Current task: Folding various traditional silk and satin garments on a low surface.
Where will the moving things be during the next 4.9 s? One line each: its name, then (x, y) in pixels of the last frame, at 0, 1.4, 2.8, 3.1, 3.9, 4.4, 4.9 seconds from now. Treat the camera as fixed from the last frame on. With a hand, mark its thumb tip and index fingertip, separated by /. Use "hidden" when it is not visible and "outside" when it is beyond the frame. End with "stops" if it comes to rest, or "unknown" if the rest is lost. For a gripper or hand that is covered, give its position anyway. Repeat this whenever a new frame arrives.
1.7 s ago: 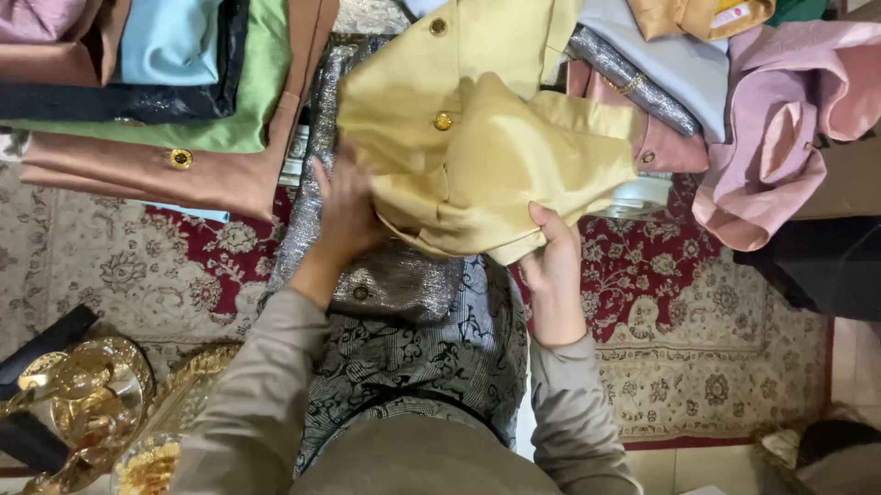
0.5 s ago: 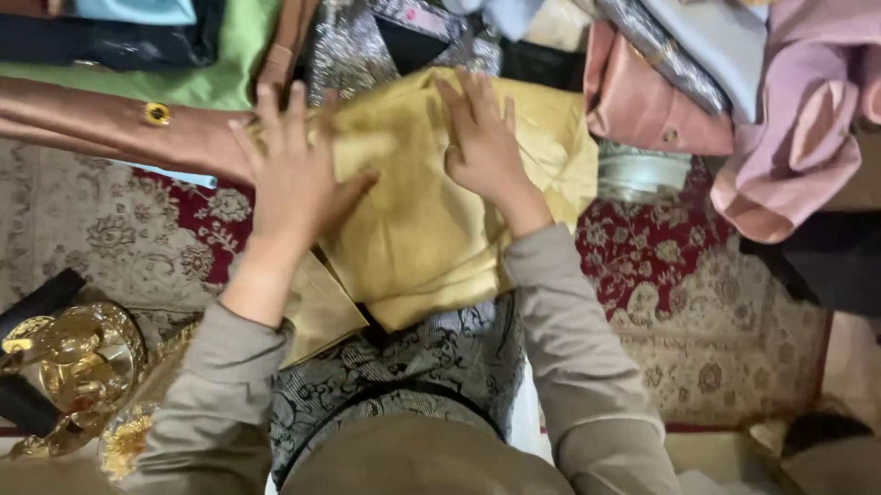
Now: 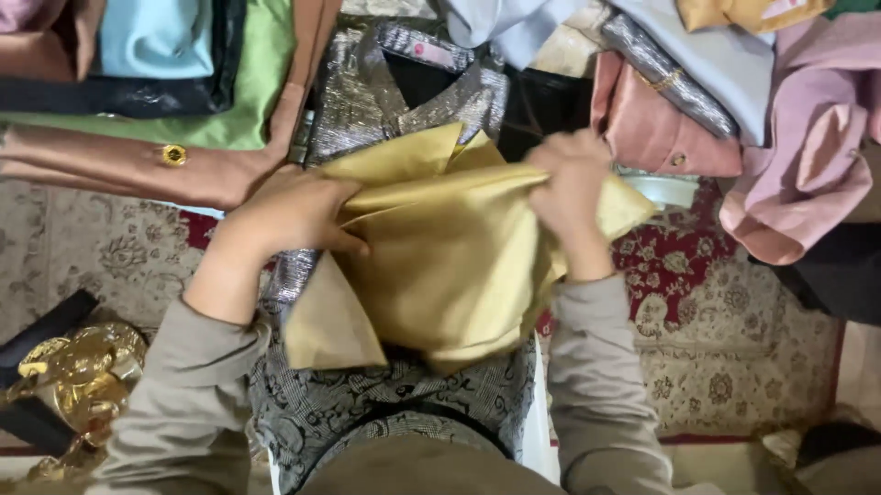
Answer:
yellow-gold satin jacket: (447, 247) (437, 230) (449, 183) (437, 187) (426, 201) (421, 199) (410, 202)
left hand: (358, 254)/(340, 214) (347, 231)/(377, 180) (359, 199)/(366, 187) (250, 192)/(254, 194) (429, 302)/(420, 245) (441, 306)/(427, 244) (432, 300)/(423, 253)
right hand: (527, 171)/(532, 170) (567, 142)/(562, 126) (517, 97)/(529, 61) (507, 101)/(513, 63) (421, 257)/(411, 218) (436, 313)/(422, 258) (445, 304)/(414, 250)

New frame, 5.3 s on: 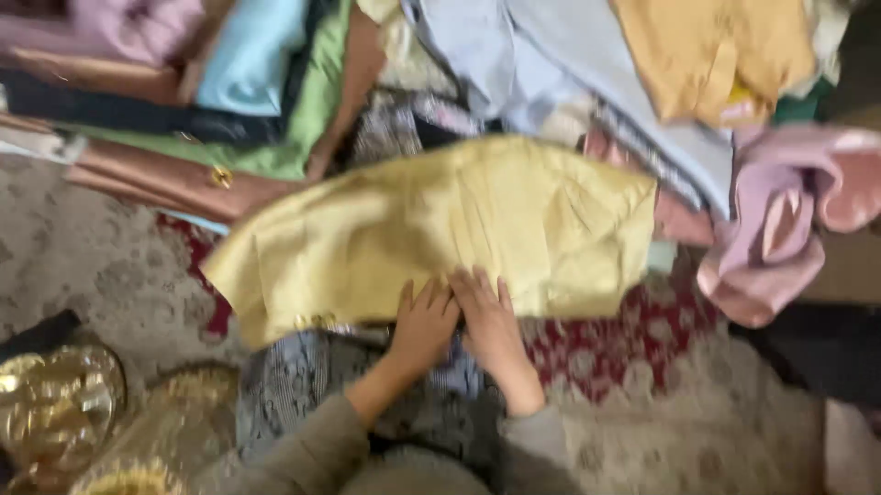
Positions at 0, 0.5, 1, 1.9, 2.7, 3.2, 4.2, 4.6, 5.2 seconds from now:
yellow-gold satin jacket: (438, 237) (449, 215) (447, 207) (445, 215) (436, 251) (439, 238) (430, 239) (446, 243) (433, 242)
left hand: (449, 311)/(455, 281) (453, 297)/(466, 261) (437, 269)/(455, 248) (402, 293)/(415, 264) (344, 360)/(371, 317) (415, 300)/(417, 278) (479, 272)/(470, 265) (442, 183)/(457, 210) (415, 280)/(407, 267)
right hand: (476, 328)/(455, 273) (484, 288)/(471, 248) (509, 261)/(489, 246) (474, 296)/(455, 239) (441, 358)/(432, 296) (503, 216)/(498, 204) (504, 312)/(521, 259) (505, 286)/(549, 223) (530, 276)/(547, 232)

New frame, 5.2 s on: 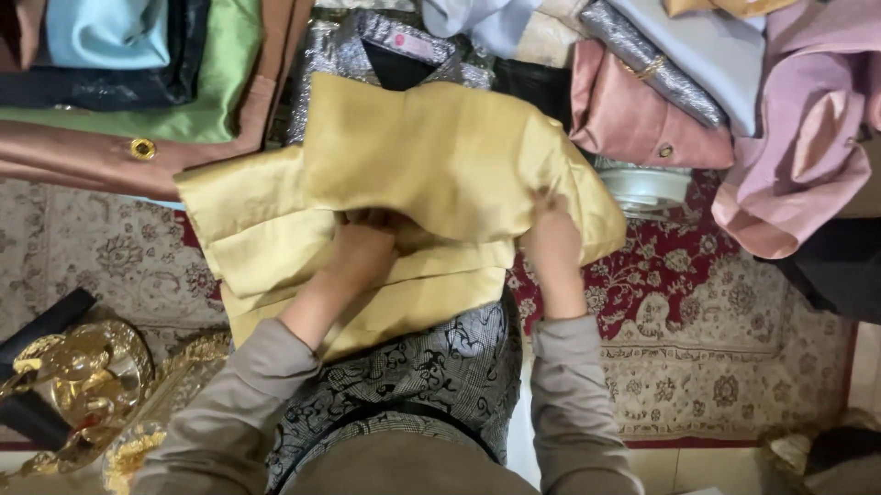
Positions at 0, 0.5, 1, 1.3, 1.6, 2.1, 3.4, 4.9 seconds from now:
yellow-gold satin jacket: (406, 213) (404, 205) (425, 161) (432, 138) (434, 137) (421, 160) (434, 182) (446, 198)
left hand: (392, 257)/(382, 244) (336, 147)/(340, 151) (397, 88)/(414, 44) (401, 100)/(414, 65) (396, 90)/(406, 52) (496, 327)/(514, 272) (412, 314)/(416, 243) (328, 336)/(361, 298)
right hand: (519, 235)/(533, 183) (582, 123)/(577, 92) (504, 105)/(529, 21) (507, 72)/(531, 9) (482, 98)/(512, 31) (496, 156)/(500, 107) (540, 274)/(539, 240) (450, 322)/(417, 291)

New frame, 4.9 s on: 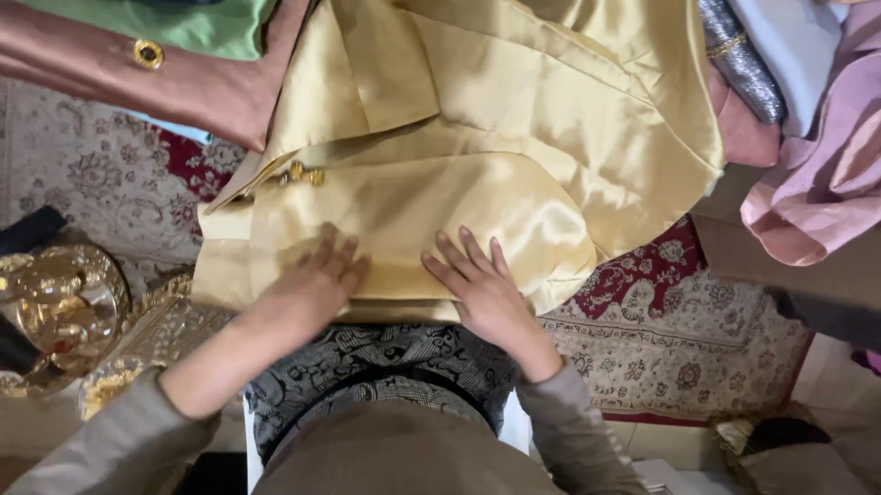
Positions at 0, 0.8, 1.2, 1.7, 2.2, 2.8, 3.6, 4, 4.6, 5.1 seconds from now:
yellow-gold satin jacket: (468, 158) (471, 172) (465, 175) (469, 168) (465, 161) (464, 133) (452, 144) (451, 142) (456, 167) (454, 166)
left hand: (326, 290)/(364, 255) (372, 256)/(373, 232) (335, 263)/(336, 232) (330, 224)/(324, 179) (269, 211)/(269, 191) (328, 215)/(322, 194) (375, 282)/(406, 251) (340, 274)/(370, 240) (274, 309)/(305, 273) (219, 299)/(272, 267)
right hand: (455, 290)/(425, 254) (449, 237)/(449, 204) (444, 248)/(453, 205) (500, 219)/(516, 217) (481, 225)/(495, 208) (492, 184)/(518, 187) (408, 299)/(408, 235) (459, 300)/(462, 230) (491, 322)/(457, 286) (498, 329)/(457, 299)

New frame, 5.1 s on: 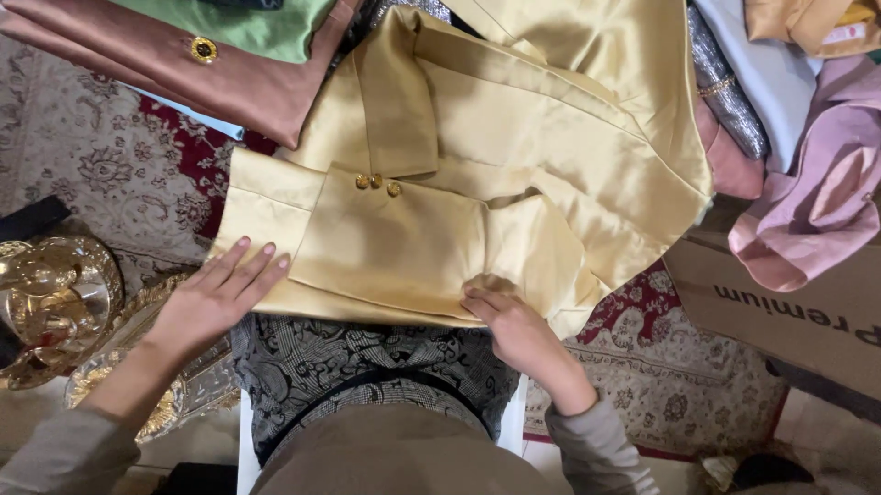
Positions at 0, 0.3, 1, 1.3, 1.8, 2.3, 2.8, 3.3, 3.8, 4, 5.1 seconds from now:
yellow-gold satin jacket: (468, 172) (463, 171) (456, 166) (461, 165) (456, 164) (454, 166) (460, 166) (470, 174) (468, 176) (471, 167) (451, 202)
left hand: (228, 287)/(284, 258) (296, 319)/(327, 249) (350, 276)/(350, 228) (329, 261)/(318, 215) (415, 220)/(405, 162) (256, 110)/(274, 80) (260, 160)/(262, 123) (240, 184)/(232, 157) (342, 198)/(360, 158) (422, 216)/(422, 162) (324, 229)/(368, 183)
right hand: (502, 329)/(464, 298) (420, 321)/(434, 289) (403, 265)/(416, 213) (338, 277)/(360, 219) (394, 256)/(401, 210) (394, 157)/(386, 88) (352, 124)/(323, 90) (388, 182)/(383, 180) (340, 268)/(339, 241) (443, 198)/(438, 154) (484, 256)/(469, 218)

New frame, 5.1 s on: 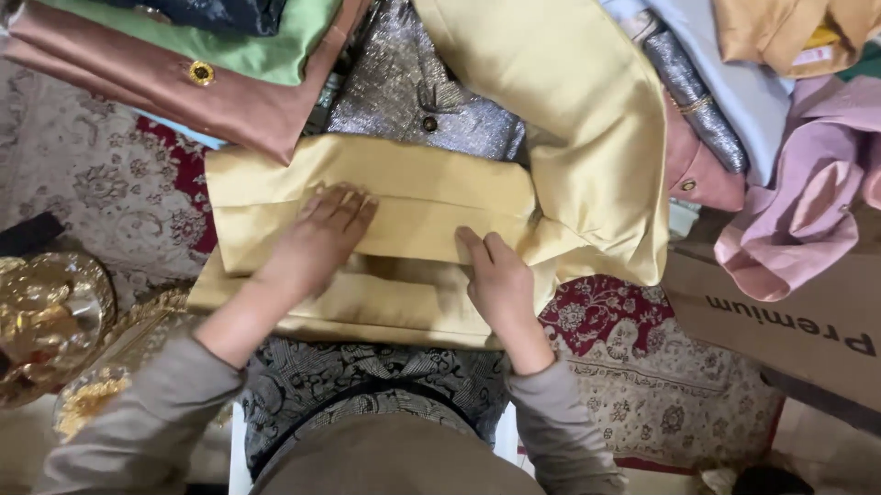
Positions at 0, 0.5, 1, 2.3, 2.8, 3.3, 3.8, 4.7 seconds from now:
yellow-gold satin jacket: (447, 213) (429, 228) (405, 238) (401, 238) (410, 246) (401, 241) (390, 242) (388, 243)
left hand: (323, 242)/(366, 196) (279, 263)/(311, 229) (372, 268)/(394, 242) (435, 261)/(449, 222) (497, 181)/(511, 156) (405, 315)/(435, 287) (393, 189)/(379, 137) (283, 189)/(290, 202)
right hand: (480, 266)/(465, 229) (472, 306)/(461, 252) (448, 294)/(450, 247) (466, 269)/(461, 250) (446, 270)/(469, 229) (475, 274)/(508, 220) (446, 309)/(461, 263) (463, 310)/(462, 295)

